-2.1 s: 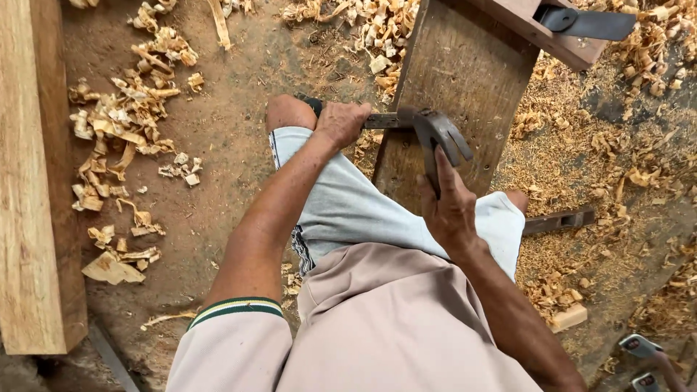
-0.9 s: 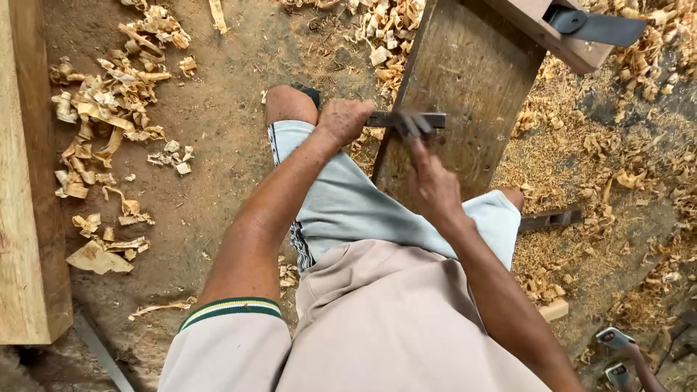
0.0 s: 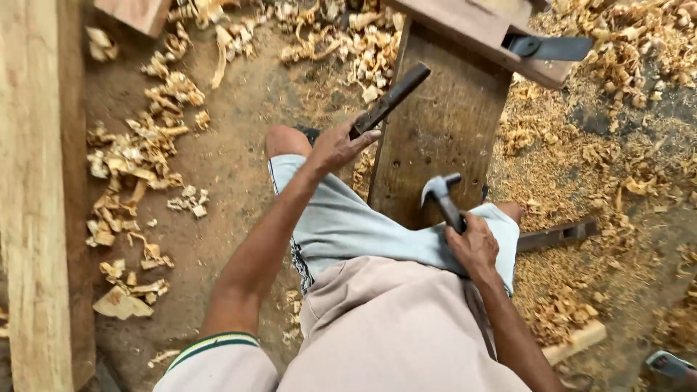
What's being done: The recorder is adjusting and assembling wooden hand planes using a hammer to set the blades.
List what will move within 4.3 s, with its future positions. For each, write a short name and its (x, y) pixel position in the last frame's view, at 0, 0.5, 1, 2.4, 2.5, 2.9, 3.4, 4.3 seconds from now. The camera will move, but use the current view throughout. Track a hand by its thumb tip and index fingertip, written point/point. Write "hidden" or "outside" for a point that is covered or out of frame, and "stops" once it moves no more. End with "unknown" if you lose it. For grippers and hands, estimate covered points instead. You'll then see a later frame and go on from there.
claw hammer with dark handle: (446, 203) (476, 241) (478, 247) (485, 273) (485, 274) (466, 244) (509, 233) (489, 240)
dark wooden bar with nails: (387, 102) (408, 177) (428, 212) (470, 250) (469, 253) (449, 210) (413, 193) (380, 150)
left hand: (376, 136)/(362, 114) (405, 209)/(395, 189) (415, 256)/(411, 214) (431, 275)/(447, 249) (433, 275)/(449, 251) (416, 238)/(430, 214) (412, 229)/(405, 191) (365, 167)/(364, 155)
right hand: (448, 227)/(462, 212) (439, 261)/(451, 242) (452, 260)/(455, 252) (451, 289)/(461, 278) (451, 291)/(460, 279) (440, 253)/(449, 249) (485, 231)/(485, 229) (468, 246)/(474, 245)

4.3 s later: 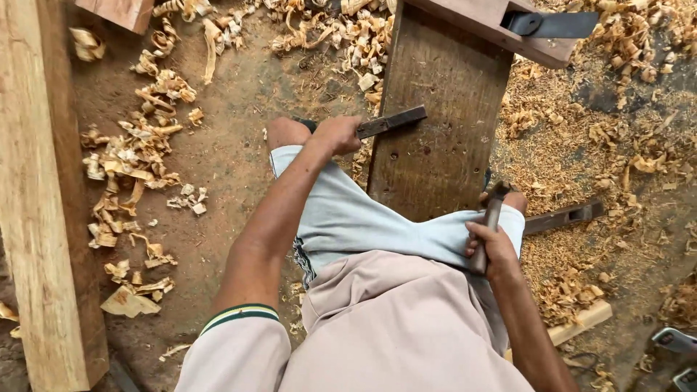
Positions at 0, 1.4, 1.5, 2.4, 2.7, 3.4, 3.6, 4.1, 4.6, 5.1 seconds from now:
claw hammer with dark handle: (491, 218) (426, 145) (413, 138) (390, 181) (387, 193) (421, 166) (418, 156) (396, 150) (425, 147) (409, 127)
dark wooden bar with nails: (376, 126) (377, 128) (376, 131) (386, 131) (384, 135) (381, 134) (381, 137) (383, 142) (376, 134) (379, 144)
left hand: (361, 144)/(359, 132) (353, 139)/(360, 136) (353, 142)/(360, 138) (369, 152)/(360, 143) (362, 151)/(362, 144) (355, 145)/(360, 139) (353, 140)/(363, 143) (346, 150)/(349, 151) (351, 142)/(351, 139) (360, 154)/(361, 145)
right hand: (469, 224)/(476, 223) (421, 174)/(425, 151) (413, 168)/(421, 142) (400, 206)/(410, 171) (394, 223)/(404, 183) (423, 199)/(436, 166) (433, 187)/(432, 154) (423, 180)/(413, 147) (431, 182)/(437, 150) (423, 165)/(414, 128)

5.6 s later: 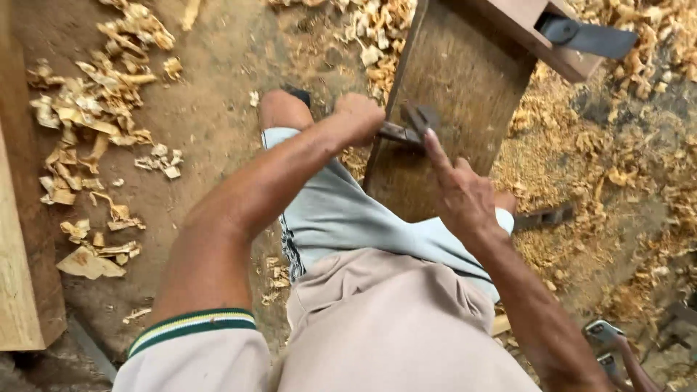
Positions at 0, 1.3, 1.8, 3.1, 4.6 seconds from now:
claw hammer with dark handle: (425, 128) (455, 140) (454, 137) (408, 138) (410, 174)
dark wooden bar with nails: (387, 130) (370, 119) (369, 119) (367, 117) (389, 132)
left hand: (364, 129)/(367, 122) (353, 111)/(351, 112) (353, 112)/(347, 115) (351, 110)/(345, 112) (383, 185)/(378, 168)
right hand: (433, 174)/(431, 131) (436, 183)/(464, 157) (434, 178)/(453, 143) (407, 168)/(417, 139) (395, 194)/(403, 195)

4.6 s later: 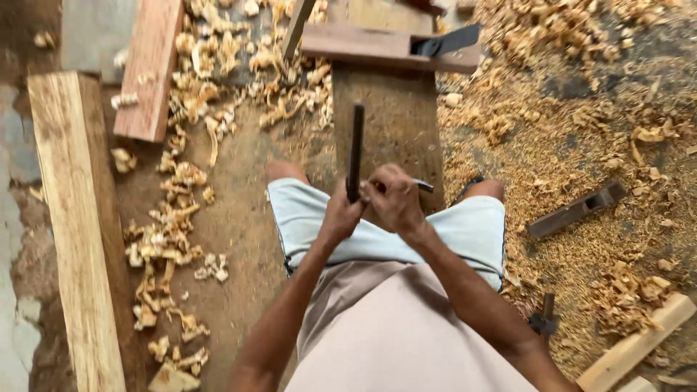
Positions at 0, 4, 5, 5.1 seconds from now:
dark wooden bar with nails: (355, 158) (423, 189) (463, 183) (467, 183)
left hand: (369, 196)/(361, 186) (421, 211)/(419, 202) (466, 215)/(467, 201) (469, 215)/(467, 195)
right hand: (365, 185)/(372, 184) (464, 246)/(466, 230) (459, 232)/(457, 219) (452, 237)/(455, 219)

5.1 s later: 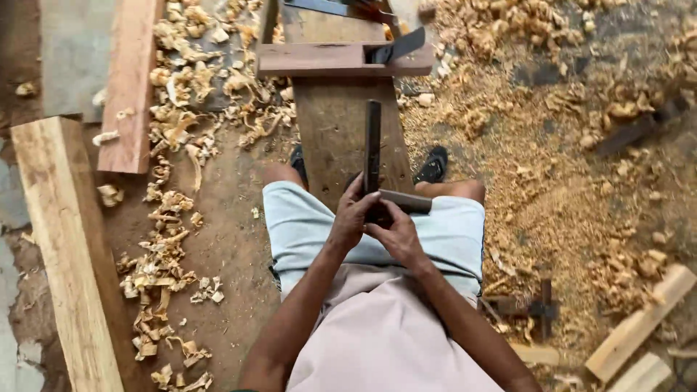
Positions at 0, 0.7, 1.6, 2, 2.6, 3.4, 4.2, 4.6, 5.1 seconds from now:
dark wooden bar with nails: (371, 156) (433, 165) (393, 123) (386, 130) (388, 162) (290, 154) (279, 152) (279, 152) (354, 157)
long reddish wooden hand plane: (344, 59) (335, 63) (329, 90) (329, 90) (329, 90) (341, 90) (340, 92) (337, 89) (338, 85)
left hand: (376, 193)/(375, 171) (343, 87)/(342, 50) (336, 111)/(337, 93) (366, 151)/(362, 140) (358, 178)/(357, 167) (306, 186)/(303, 184) (302, 183)/(299, 182) (300, 184)/(297, 182) (349, 202)/(338, 188)
right hand: (367, 223)/(371, 202) (404, 210)/(408, 201) (359, 156)/(369, 154) (352, 171)/(357, 164) (408, 191)/(410, 187) (372, 142)/(379, 136) (378, 142)/(390, 130) (374, 140)/(381, 127) (366, 203)/(365, 190)

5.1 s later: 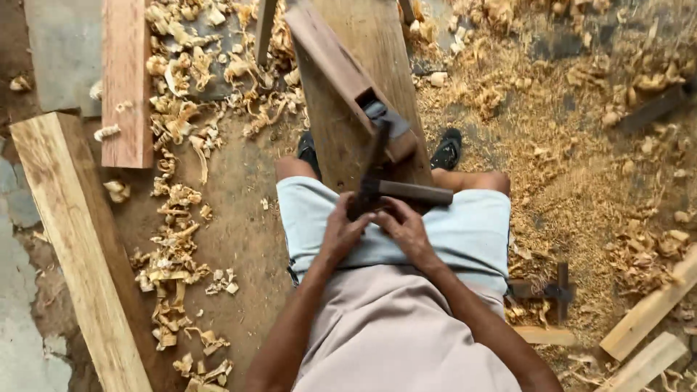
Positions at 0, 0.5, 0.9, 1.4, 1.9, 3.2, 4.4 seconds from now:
claw hammer with dark handle: (397, 191) (397, 191) (397, 191) (397, 191) (397, 191) (385, 205) (410, 182)
dark wooden bar with nails: (371, 169) (387, 145) (390, 145) (392, 141) (399, 156) (340, 139) (338, 134)
long reddish wooden hand plane: (351, 82) (351, 82) (351, 82) (351, 82) (351, 82) (351, 82) (328, 37)
left hand: (368, 216)/(356, 201) (366, 164)/(369, 158) (366, 158)/(368, 159) (368, 154)/(373, 153) (371, 166)/(373, 163) (354, 162)/(345, 169) (369, 106)/(379, 66)
right hand: (385, 216)/(383, 202) (418, 230)/(416, 223) (427, 225)/(423, 219) (426, 218)/(422, 214) (428, 219)/(423, 214) (408, 218)/(405, 193) outside

